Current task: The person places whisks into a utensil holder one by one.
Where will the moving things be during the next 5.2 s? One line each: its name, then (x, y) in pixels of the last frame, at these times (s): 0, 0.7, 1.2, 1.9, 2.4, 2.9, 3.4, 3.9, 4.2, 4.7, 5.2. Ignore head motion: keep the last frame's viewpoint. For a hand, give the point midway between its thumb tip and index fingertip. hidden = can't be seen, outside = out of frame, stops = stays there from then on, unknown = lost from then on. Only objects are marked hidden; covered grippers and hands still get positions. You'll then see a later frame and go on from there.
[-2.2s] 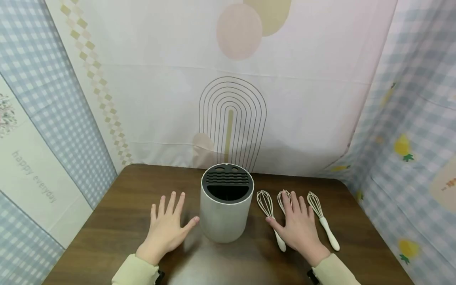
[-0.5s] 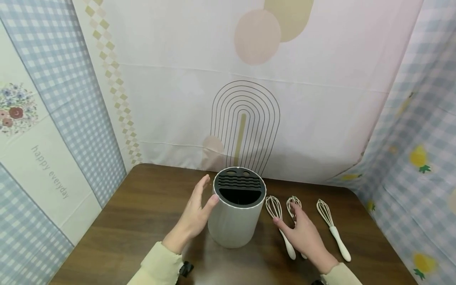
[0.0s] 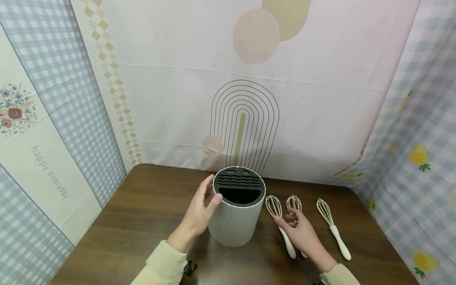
white whisk: (281, 226) (281, 226) (279, 225) (278, 226) (280, 221) (281, 208) (287, 193) (294, 179) (301, 173) (291, 174) (272, 174)
right hand: (284, 211) (281, 217) (280, 224) (279, 226) (282, 223) (282, 210) (287, 195) (291, 182) (298, 176) (290, 175) (271, 174)

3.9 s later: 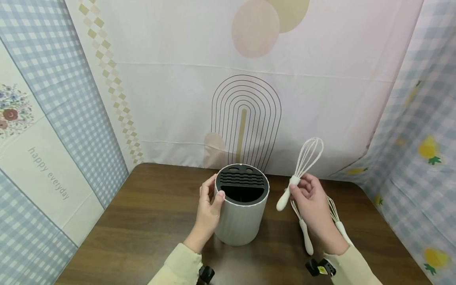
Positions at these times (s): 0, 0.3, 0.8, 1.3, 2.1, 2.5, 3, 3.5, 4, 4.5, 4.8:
white whisk: (298, 176) (305, 170) (295, 171) (276, 171) (261, 176) (252, 179) (241, 190) (231, 192) stops
right hand: (295, 179) (302, 173) (294, 172) (274, 171) (262, 173) (258, 174) (247, 181) (249, 184) (282, 185) (298, 197) (304, 204)

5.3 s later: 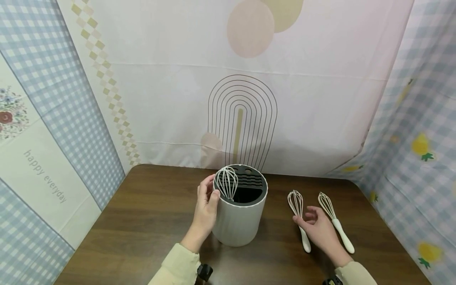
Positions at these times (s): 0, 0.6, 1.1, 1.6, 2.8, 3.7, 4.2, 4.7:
white whisk: (300, 220) (300, 220) (299, 221) (300, 213) (295, 181) (279, 174) (276, 171) (267, 177)
right hand: (302, 210) (303, 217) (304, 220) (302, 214) (295, 184) (275, 175) (273, 173) (270, 173)

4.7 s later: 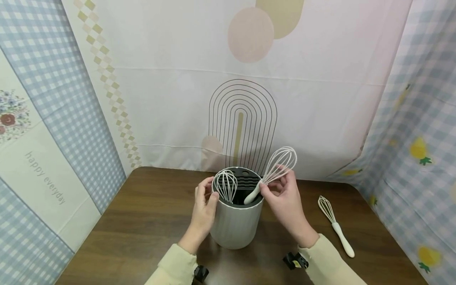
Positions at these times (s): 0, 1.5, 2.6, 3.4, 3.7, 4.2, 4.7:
white whisk: (266, 179) (246, 194) (240, 197) stops
right hand: (270, 175) (257, 185) (283, 192) (317, 207) (329, 211) (339, 217) (339, 221)

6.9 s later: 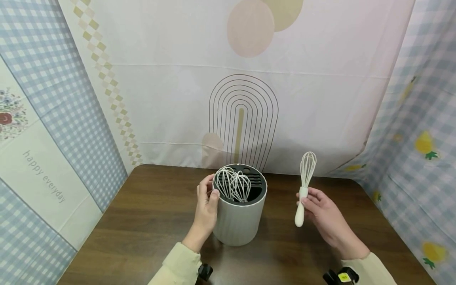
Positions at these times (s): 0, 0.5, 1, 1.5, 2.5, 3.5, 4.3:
white whisk: (304, 188) (296, 176) (295, 166) (288, 166) (271, 174) (260, 183) (256, 188)
right hand: (303, 193) (294, 180) (291, 169) (283, 168) (270, 172) (262, 177) (261, 181)

